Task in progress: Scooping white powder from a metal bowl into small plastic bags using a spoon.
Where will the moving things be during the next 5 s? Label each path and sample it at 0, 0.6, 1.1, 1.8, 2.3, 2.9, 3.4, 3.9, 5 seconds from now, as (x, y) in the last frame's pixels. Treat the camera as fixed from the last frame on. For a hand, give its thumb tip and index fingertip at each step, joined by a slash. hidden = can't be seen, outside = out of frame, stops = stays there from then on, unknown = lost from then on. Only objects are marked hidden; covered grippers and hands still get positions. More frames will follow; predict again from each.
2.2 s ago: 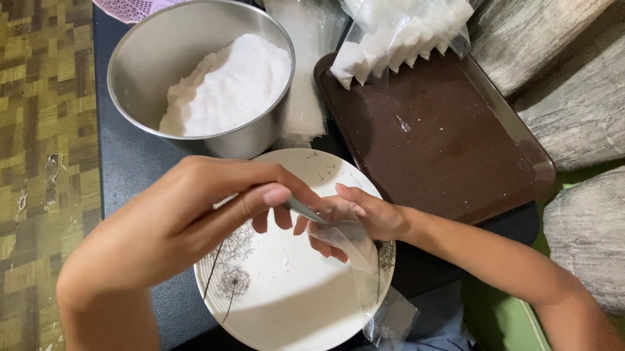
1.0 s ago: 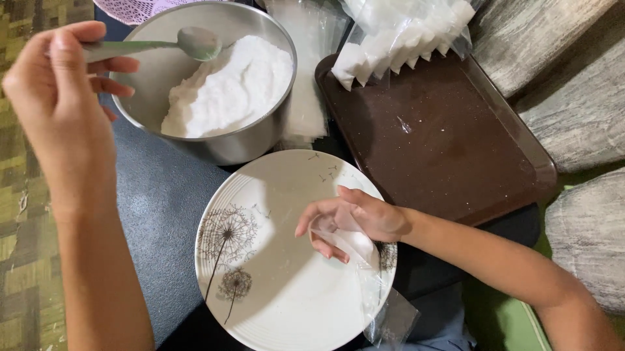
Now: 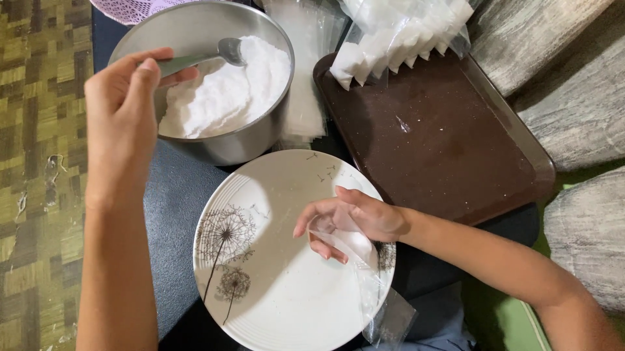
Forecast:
metal spoon: (198, 59) (174, 71) (145, 75) (224, 153) (281, 188) (298, 201) (268, 176) (186, 81) (172, 78)
left hand: (151, 61)/(179, 52) (83, 54)/(138, 57) (19, 51)/(76, 57) (124, 74)/(167, 112) (221, 128)/(267, 155) (252, 170)/(291, 192) (184, 115)/(234, 137) (26, 32)/(95, 46) (69, 43)/(126, 53)

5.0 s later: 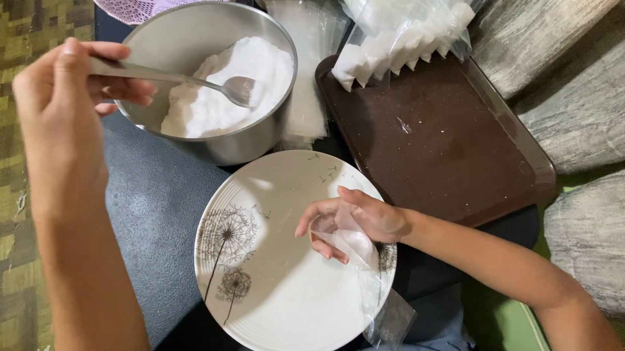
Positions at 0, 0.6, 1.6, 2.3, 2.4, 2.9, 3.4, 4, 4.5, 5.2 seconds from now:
metal spoon: (176, 78) (173, 99) (292, 191) (139, 62) (151, 70) (177, 88) (148, 75) (209, 148) (267, 190) (186, 120)
left hand: (74, 43)/(131, 53) (35, 46)/(93, 65) (231, 146)/(279, 161) (9, 38)/(76, 39) (33, 40)/(94, 46) (75, 46)/(141, 66) (18, 48)/(76, 54) (82, 69)/(141, 100) (189, 140)/(243, 152) (28, 62)/(109, 79)

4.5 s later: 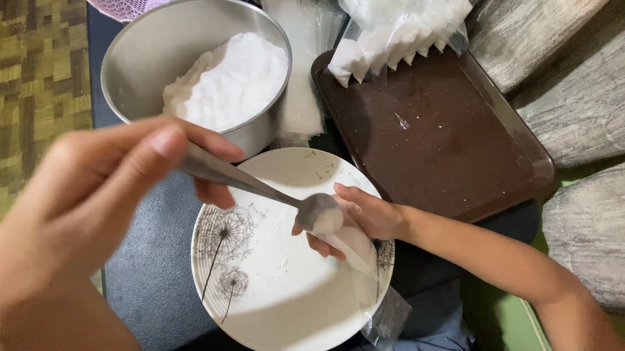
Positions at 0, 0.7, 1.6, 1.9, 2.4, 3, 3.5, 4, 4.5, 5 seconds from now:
metal spoon: (262, 189) (178, 119) (158, 86) (137, 74) (190, 141) (282, 200) (258, 196) (121, 110) (73, 88) (63, 88)
small clear plastic bag: (363, 267) (365, 267) (365, 266) (364, 266) (364, 266) (364, 267) (364, 269) (335, 253) (308, 253) (337, 287)
left hand: (179, 140)/(236, 151) (10, 60)/(98, 77) (29, 36)/(106, 59) (1, 47)/(61, 52) (33, 60)/(110, 94) (219, 153)/(267, 177) (176, 162)/(226, 160) outside/(27, 65) outside outside
right hand: (338, 187)/(298, 238) (337, 188)/(300, 239) (338, 185)/(301, 237) (339, 186)/(300, 237) (338, 185)/(300, 237) (336, 185)/(300, 237) (346, 209)/(302, 247) (317, 263)/(320, 259) (315, 191)/(315, 197) (349, 224)/(339, 233)

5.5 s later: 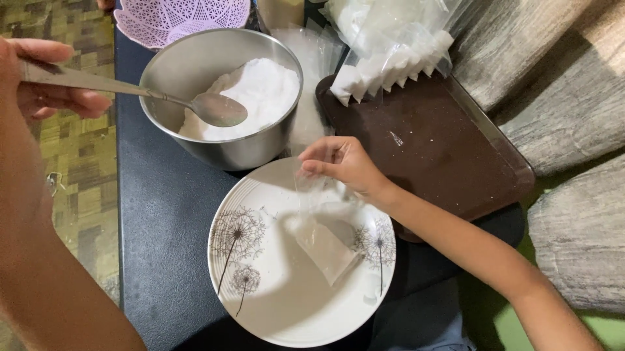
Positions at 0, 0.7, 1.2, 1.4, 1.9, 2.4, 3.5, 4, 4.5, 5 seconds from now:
metal spoon: (139, 91) (198, 90) (187, 93) (183, 87) (174, 94) (190, 120) (168, 89) (201, 94) (166, 85) (182, 111)
left hand: (5, 41)/(68, 56) (119, 47)/(158, 71) (105, 50)/(145, 74) (86, 51)/(127, 67) (57, 50)/(93, 67) (72, 50)/(111, 79) (46, 65)/(83, 67) (119, 43)/(155, 73) (58, 53)/(94, 65) (55, 59)/(91, 74)
right hand: (304, 167)/(302, 159) (300, 182)/(279, 174) (311, 176)/(277, 184) (311, 172)/(277, 177) (309, 175)/(278, 178) (307, 180)/(277, 178) (301, 184)/(279, 180) stops

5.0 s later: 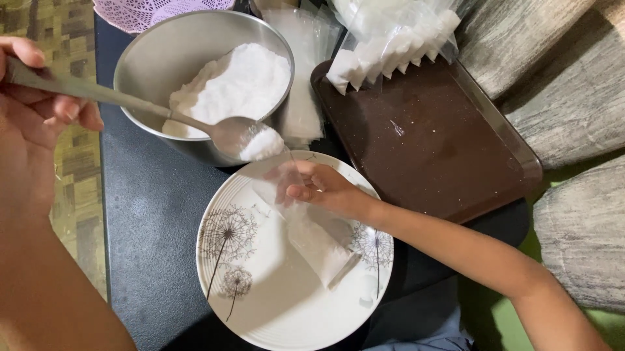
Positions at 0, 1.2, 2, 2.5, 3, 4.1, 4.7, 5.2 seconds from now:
metal spoon: (156, 109) (120, 86) (157, 189) (176, 180) (178, 173) (191, 177) (189, 172) (189, 171)
small clear plastic bag: (304, 226) (305, 233) (319, 213) (347, 191) (361, 80) (322, 64) stops
left hand: outside/(43, 69) outside (86, 175)/(104, 181) (114, 177)/(128, 183) (114, 178)/(128, 180) (119, 178)/(133, 178) stops
right hand: (289, 193)/(266, 182) (285, 199)/(278, 199) (316, 207)/(321, 195) (332, 166)/(343, 166) outside/(364, 3) (312, 224)/(304, 237) (297, 234)/(264, 273) (314, 253)/(331, 236)

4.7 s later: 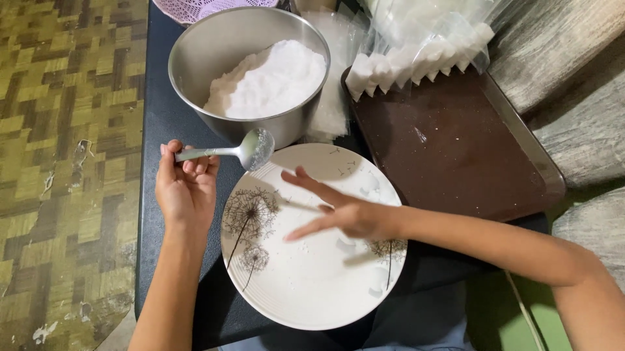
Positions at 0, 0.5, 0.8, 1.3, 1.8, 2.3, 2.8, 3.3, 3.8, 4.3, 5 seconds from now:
metal spoon: (227, 151) (226, 151) (227, 152) (226, 152) (231, 150) (228, 151) (221, 152) (225, 156) (252, 156) (258, 157) (273, 167)
small clear plastic bag: hidden hidden hidden hidden hidden (334, 80) (345, 82) (460, 228) (395, 219) (401, 223) (403, 217)
left hand: (164, 149)/(175, 149) (165, 150)/(177, 148) (165, 150)/(177, 148) (164, 149)/(175, 146) (169, 148)/(180, 147) (166, 148)/(176, 147) (158, 146)/(171, 150) (163, 145)/(175, 152) (163, 148)/(184, 148) (162, 152)/(186, 150) (185, 154)/(208, 154)
right hand: (320, 216)/(289, 246) (335, 235)/(351, 224) (345, 268)/(342, 244) (361, 225)/(328, 207) (334, 127)/(336, 118) (335, 101)/(331, 87) (355, 96)/(352, 90) (449, 217)/(396, 164) (346, 173)/(342, 175) (344, 183)/(343, 170) (336, 169)/(330, 170)

